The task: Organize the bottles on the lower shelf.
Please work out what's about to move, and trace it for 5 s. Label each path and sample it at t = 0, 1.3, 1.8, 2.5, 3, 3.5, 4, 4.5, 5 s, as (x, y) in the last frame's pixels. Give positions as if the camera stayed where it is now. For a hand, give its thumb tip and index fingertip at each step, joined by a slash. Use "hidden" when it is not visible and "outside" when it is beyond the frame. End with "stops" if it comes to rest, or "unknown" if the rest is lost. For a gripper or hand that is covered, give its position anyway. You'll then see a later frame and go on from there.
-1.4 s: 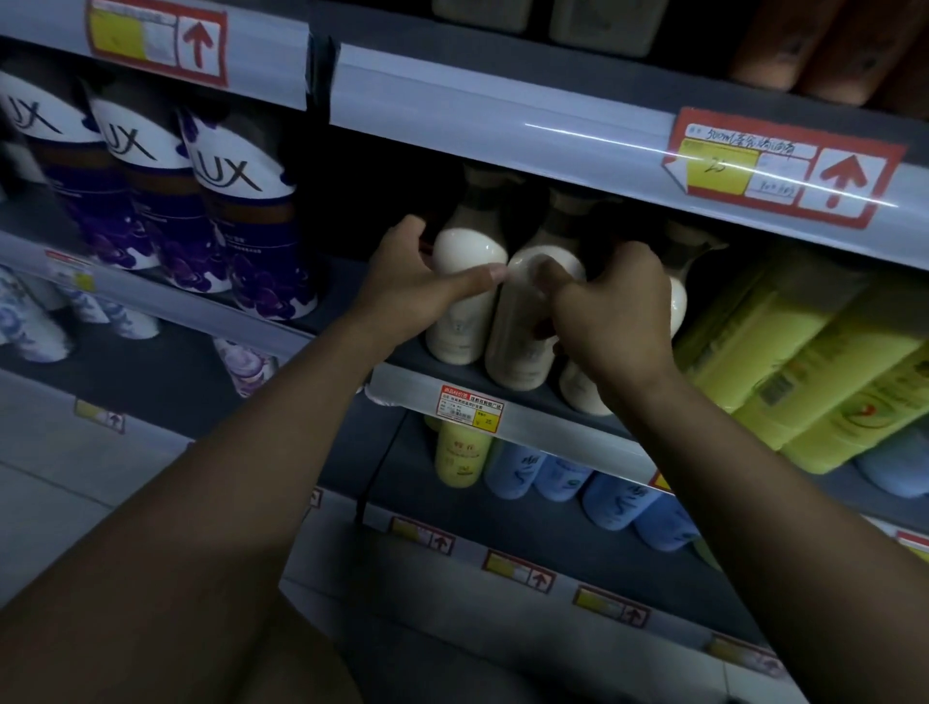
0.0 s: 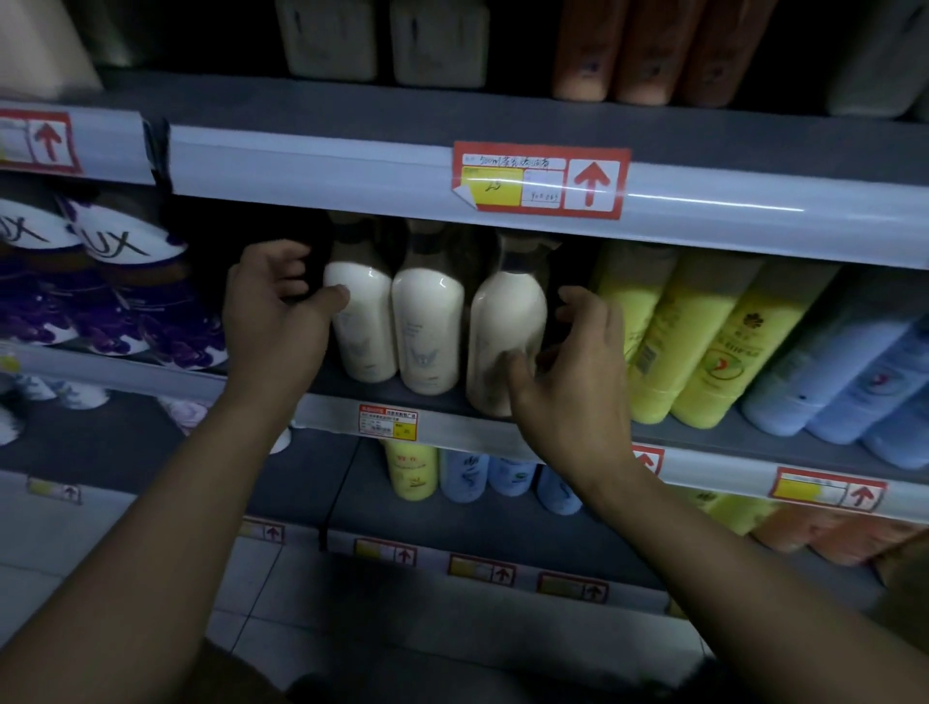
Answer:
white pump bottle: (507, 327) (530, 329) (531, 331) (522, 330) (528, 327) (578, 317) stops
tall yellow bottle: (627, 298) (627, 298) (611, 325) (618, 326) (686, 379) stops
tall yellow bottle: (682, 334) (682, 334) (682, 334) (682, 334) (682, 334) (682, 334) (682, 334) (682, 334) (718, 333)
tall yellow bottle: (748, 344) (748, 344) (748, 344) (748, 344) (748, 344) (748, 344) (748, 344) (705, 334) (710, 335)
left hand: (341, 292)/(309, 253) (541, 263)/(493, 271) (522, 272)/(483, 300) (503, 269)/(472, 294) (537, 271)/(471, 277) (554, 280)/(540, 271) (707, 302)/(686, 285) (714, 282)/(702, 311) (713, 274)/(664, 313)
right hand: (515, 349)/(557, 293) (664, 285)/(690, 312) (642, 262)/(665, 269) (633, 266)/(669, 275) (676, 279)/(712, 300) (762, 297)/(782, 292) (850, 314)/(879, 313) (777, 321)/(829, 333) (756, 336)/(804, 340)

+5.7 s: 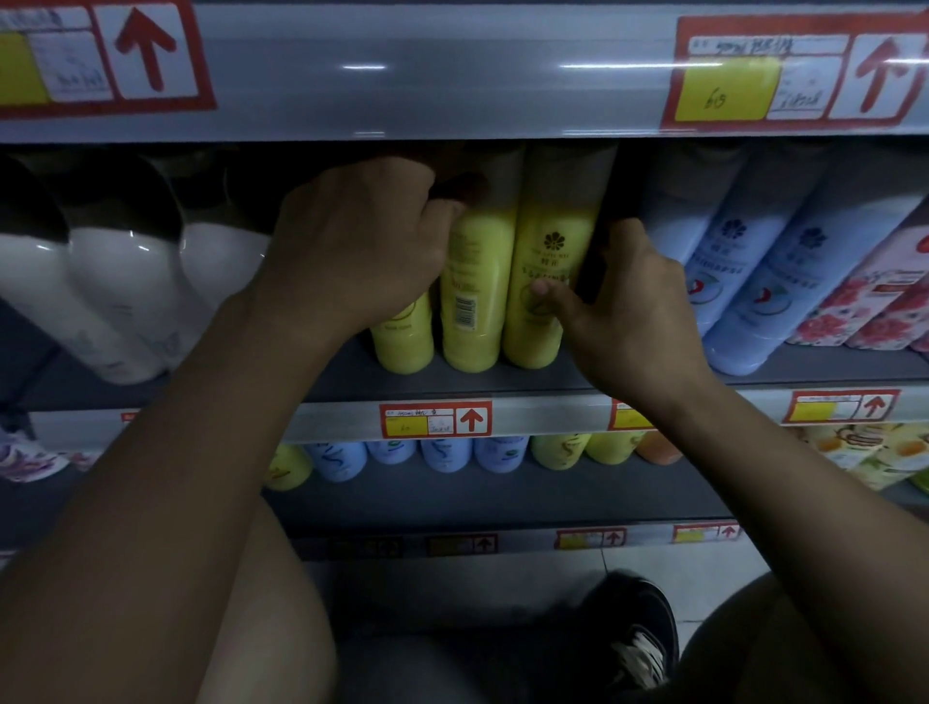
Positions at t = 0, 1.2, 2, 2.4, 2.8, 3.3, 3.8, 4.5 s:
left hand: (456, 186)/(401, 246) (511, 188)/(403, 248) (500, 183)/(407, 245) (475, 182)/(397, 246) (481, 180)/(388, 245) (471, 184)/(393, 239) (506, 222)/(420, 227) (668, 351)/(657, 313)
right hand: (538, 274)/(594, 262) (528, 293)/(580, 263) (545, 292)/(585, 273) (527, 297)/(579, 266) (511, 301)/(578, 264) (514, 309)/(573, 262) (534, 316)/(579, 289) (665, 343)/(686, 344)

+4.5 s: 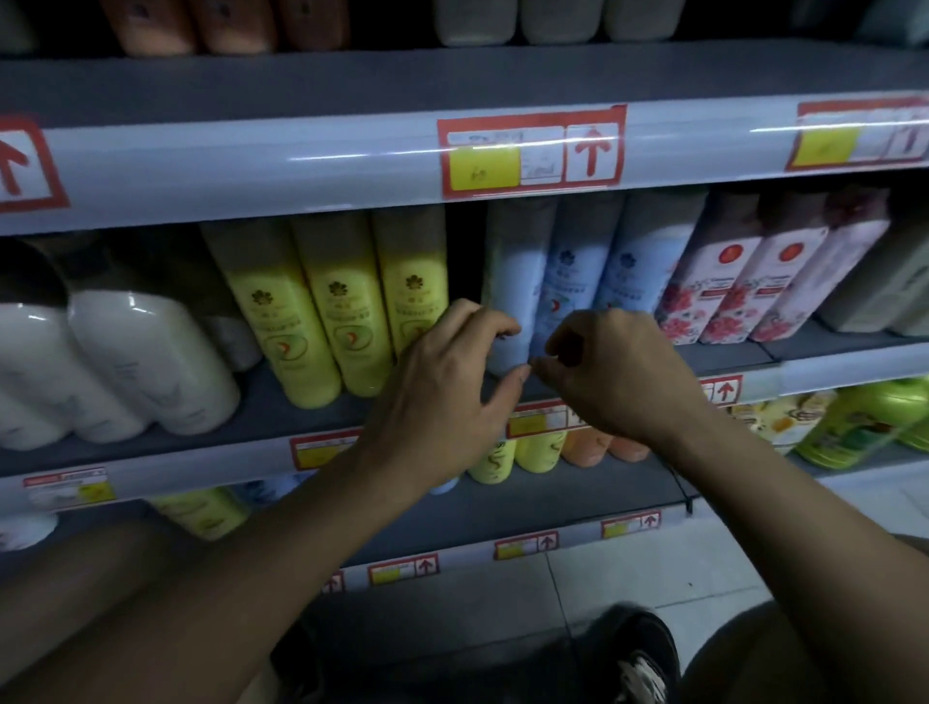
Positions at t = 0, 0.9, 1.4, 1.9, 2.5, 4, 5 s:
tall light blue bottle: (515, 276) (519, 276) (517, 277) (510, 278) (506, 281) (536, 301) (536, 301)
tall light blue bottle: (643, 254) (643, 254) (643, 254) (627, 263) (630, 286) stops
left hand: (521, 364)/(510, 332) (532, 327)/(481, 286) (532, 335)/(478, 298) (528, 335)/(473, 295) (509, 352)/(474, 306) (557, 221)/(542, 231) (593, 228)/(541, 239)
right hand: (526, 357)/(547, 356) (581, 348)/(586, 354) (553, 377)/(563, 354) (627, 260)/(644, 223) (648, 221)/(687, 212) (663, 215)/(669, 218) (651, 223)/(681, 230)

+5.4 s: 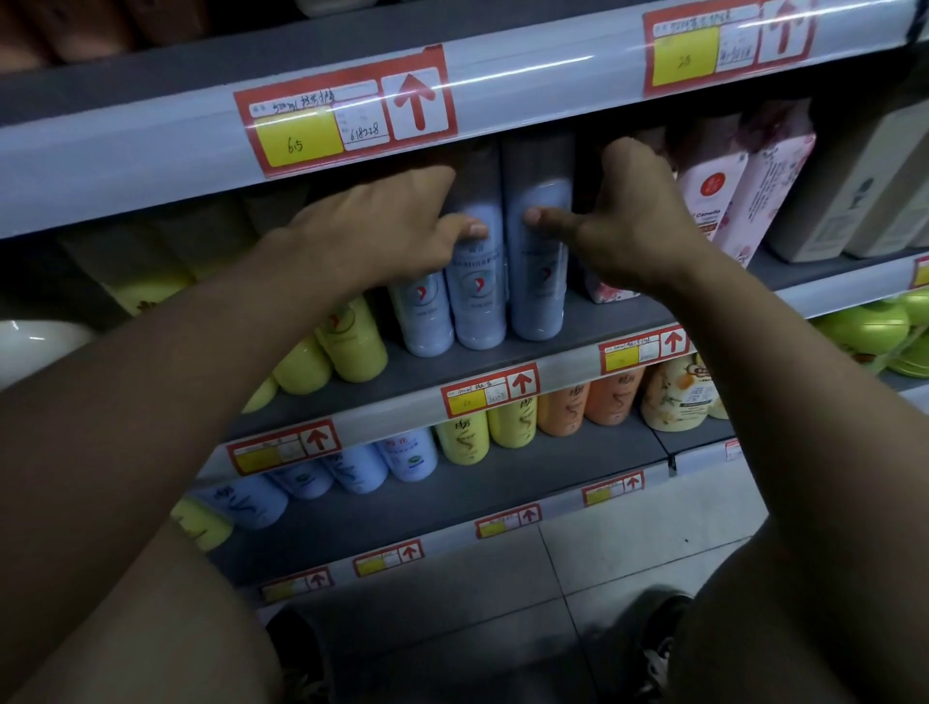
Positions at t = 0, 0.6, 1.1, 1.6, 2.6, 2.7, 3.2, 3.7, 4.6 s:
tall light blue bottle: (476, 250) (475, 250) (488, 233) stops
tall light blue bottle: (539, 240) (535, 238) (546, 210) stops
pink floral bottle: (607, 287) (607, 287) (607, 287) (607, 287) (659, 222) (659, 221) (651, 226) (659, 225) (661, 202)
pink floral bottle: (766, 186) (766, 186) (766, 186) (766, 186) (750, 211) (753, 210) (757, 206) (751, 205) (768, 192)
left hand: (484, 219)/(432, 221) (487, 219)/(434, 214) (462, 252)/(468, 187) (598, 301)/(615, 255) (656, 158)/(643, 203) (655, 161)/(640, 204) (656, 157)/(630, 195) (658, 158)/(644, 209) (661, 256)/(638, 176)
right hand: (520, 206)/(567, 184) (524, 205)/(568, 185) (645, 188)/(632, 178) (802, 196)/(776, 193) (756, 116)/(771, 118) (764, 113)/(773, 118) (775, 109)/(771, 121) (787, 88)/(764, 138) (772, 203)/(784, 177)

